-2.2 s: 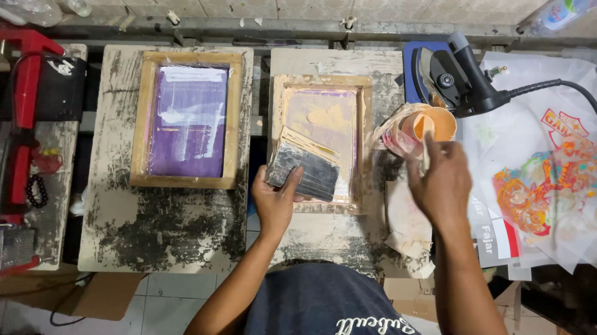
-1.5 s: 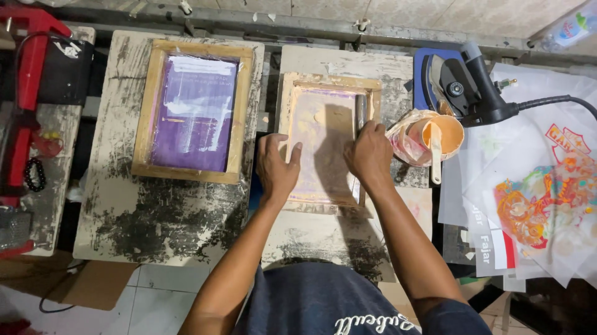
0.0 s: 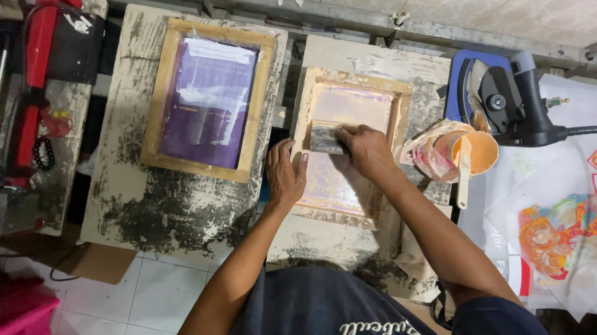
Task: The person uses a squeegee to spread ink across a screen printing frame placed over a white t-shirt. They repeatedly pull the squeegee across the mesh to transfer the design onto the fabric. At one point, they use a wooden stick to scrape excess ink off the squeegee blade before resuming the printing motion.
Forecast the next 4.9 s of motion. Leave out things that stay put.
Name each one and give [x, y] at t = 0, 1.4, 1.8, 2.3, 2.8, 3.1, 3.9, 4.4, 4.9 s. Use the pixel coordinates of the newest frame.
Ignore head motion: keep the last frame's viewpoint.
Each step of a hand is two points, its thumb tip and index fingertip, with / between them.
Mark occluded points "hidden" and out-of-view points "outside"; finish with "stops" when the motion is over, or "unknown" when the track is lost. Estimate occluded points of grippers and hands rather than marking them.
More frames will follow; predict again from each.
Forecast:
dark ink-stained squeegee: [336, 139] [346, 124] [349, 134] [343, 154] [345, 152] [349, 108] [343, 152] [342, 128] [344, 129]
right hand: [346, 146]/[340, 141] [357, 130]/[354, 126] [362, 144]/[359, 139] [360, 164]/[356, 158] [361, 158]/[354, 151] [362, 121]/[362, 113] [357, 158]/[355, 153] [356, 137]/[360, 134] [349, 134]/[346, 127]

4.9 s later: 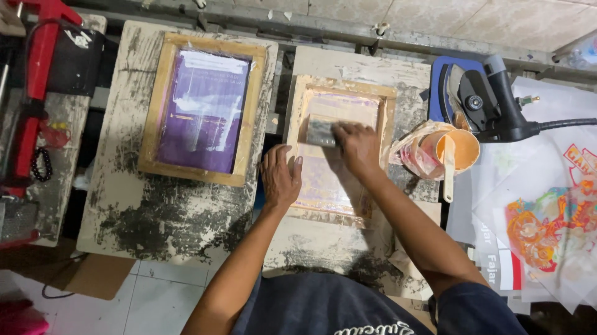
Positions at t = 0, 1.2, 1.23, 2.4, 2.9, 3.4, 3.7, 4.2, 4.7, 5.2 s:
dark ink-stained squeegee: [332, 132] [331, 131] [332, 136] [331, 135] [335, 112] [334, 132] [332, 157] [331, 135] [332, 128] [334, 110]
right hand: [337, 137]/[334, 131] [334, 135]/[332, 128] [335, 142]/[332, 134] [335, 140]/[332, 135] [348, 124]/[349, 117] [345, 141]/[347, 137] [339, 161]/[335, 157] [346, 144]/[348, 140] [337, 132]/[336, 129] [348, 121]/[350, 117]

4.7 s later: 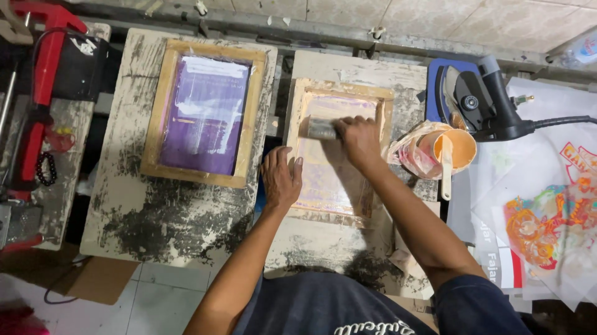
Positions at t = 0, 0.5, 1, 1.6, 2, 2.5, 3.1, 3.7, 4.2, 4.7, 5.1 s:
dark ink-stained squeegee: [332, 129] [334, 112] [330, 163] [333, 142] [329, 138] [333, 129] [329, 108] [333, 160] [335, 144] [333, 149] [334, 127]
right hand: [337, 133]/[336, 130] [347, 123]/[349, 119] [347, 172]/[347, 168] [346, 150]/[347, 148] [342, 148]/[345, 144] [340, 133]/[338, 131] [340, 119]/[339, 111] [349, 171]/[351, 166] [346, 152]/[347, 149] [347, 157]/[347, 153] [342, 131]/[341, 129]

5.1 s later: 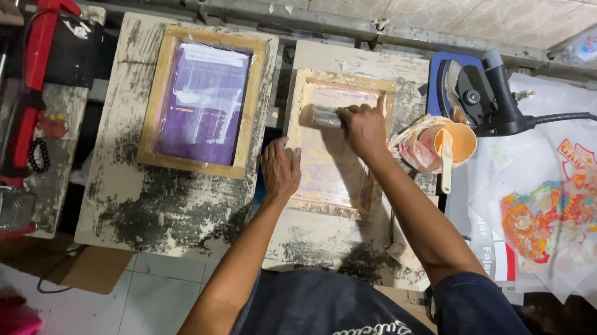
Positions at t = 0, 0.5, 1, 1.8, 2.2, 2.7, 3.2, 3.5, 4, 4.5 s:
dark ink-stained squeegee: [335, 118] [335, 100] [330, 161] [339, 98] [337, 163] [332, 143] [330, 103] [326, 151] [332, 130] [338, 104]
right hand: [343, 123]/[342, 121] [348, 112]/[348, 108] [347, 172]/[347, 167] [348, 111]/[352, 105] [350, 173]/[353, 167] [339, 147]/[336, 146] [341, 113]/[345, 108] [342, 160]/[342, 157] [337, 139]/[337, 136] [347, 113]/[350, 108]

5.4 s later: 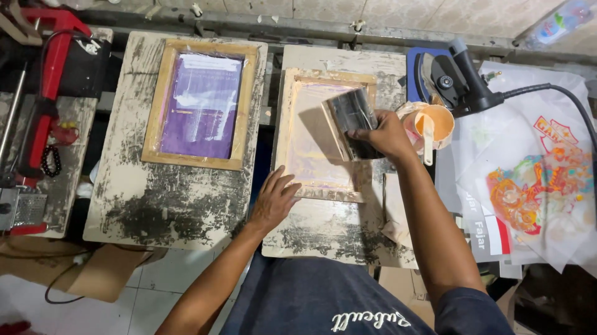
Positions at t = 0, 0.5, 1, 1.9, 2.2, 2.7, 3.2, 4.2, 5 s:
dark ink-stained squeegee: [353, 125] [378, 123] [386, 115] [364, 113] [324, 108] [328, 101] [325, 143] [323, 117] [327, 125]
left hand: [302, 198]/[299, 185] [300, 197]/[296, 184] [300, 184]/[298, 172] [301, 188]/[294, 167] [299, 160]/[286, 143] [298, 158]/[287, 142] [292, 155]/[286, 140] stops
right hand: [349, 141]/[353, 134] [367, 137]/[377, 128] [374, 130]/[385, 121] [360, 127]/[364, 117] [331, 115]/[328, 109] [337, 110]/[338, 107] [338, 152]/[340, 148] [336, 121]/[336, 119] [338, 129]/[334, 125]

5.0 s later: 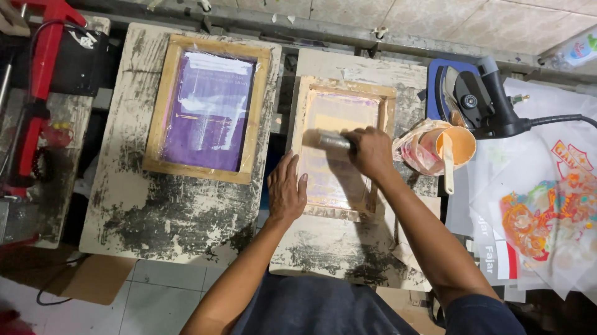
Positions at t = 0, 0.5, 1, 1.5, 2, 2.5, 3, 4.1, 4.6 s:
dark ink-stained squeegee: [340, 141] [334, 154] [336, 134] [347, 110] [343, 150] [329, 150] [355, 125] [331, 144] [332, 142]
right hand: [351, 147]/[347, 143] [348, 163]/[345, 158] [339, 142]/[339, 139] [359, 120]/[358, 114] [354, 162]/[356, 156] [330, 166]/[336, 165] [355, 142]/[361, 133] [344, 151]/[342, 148] [338, 146]/[337, 144]

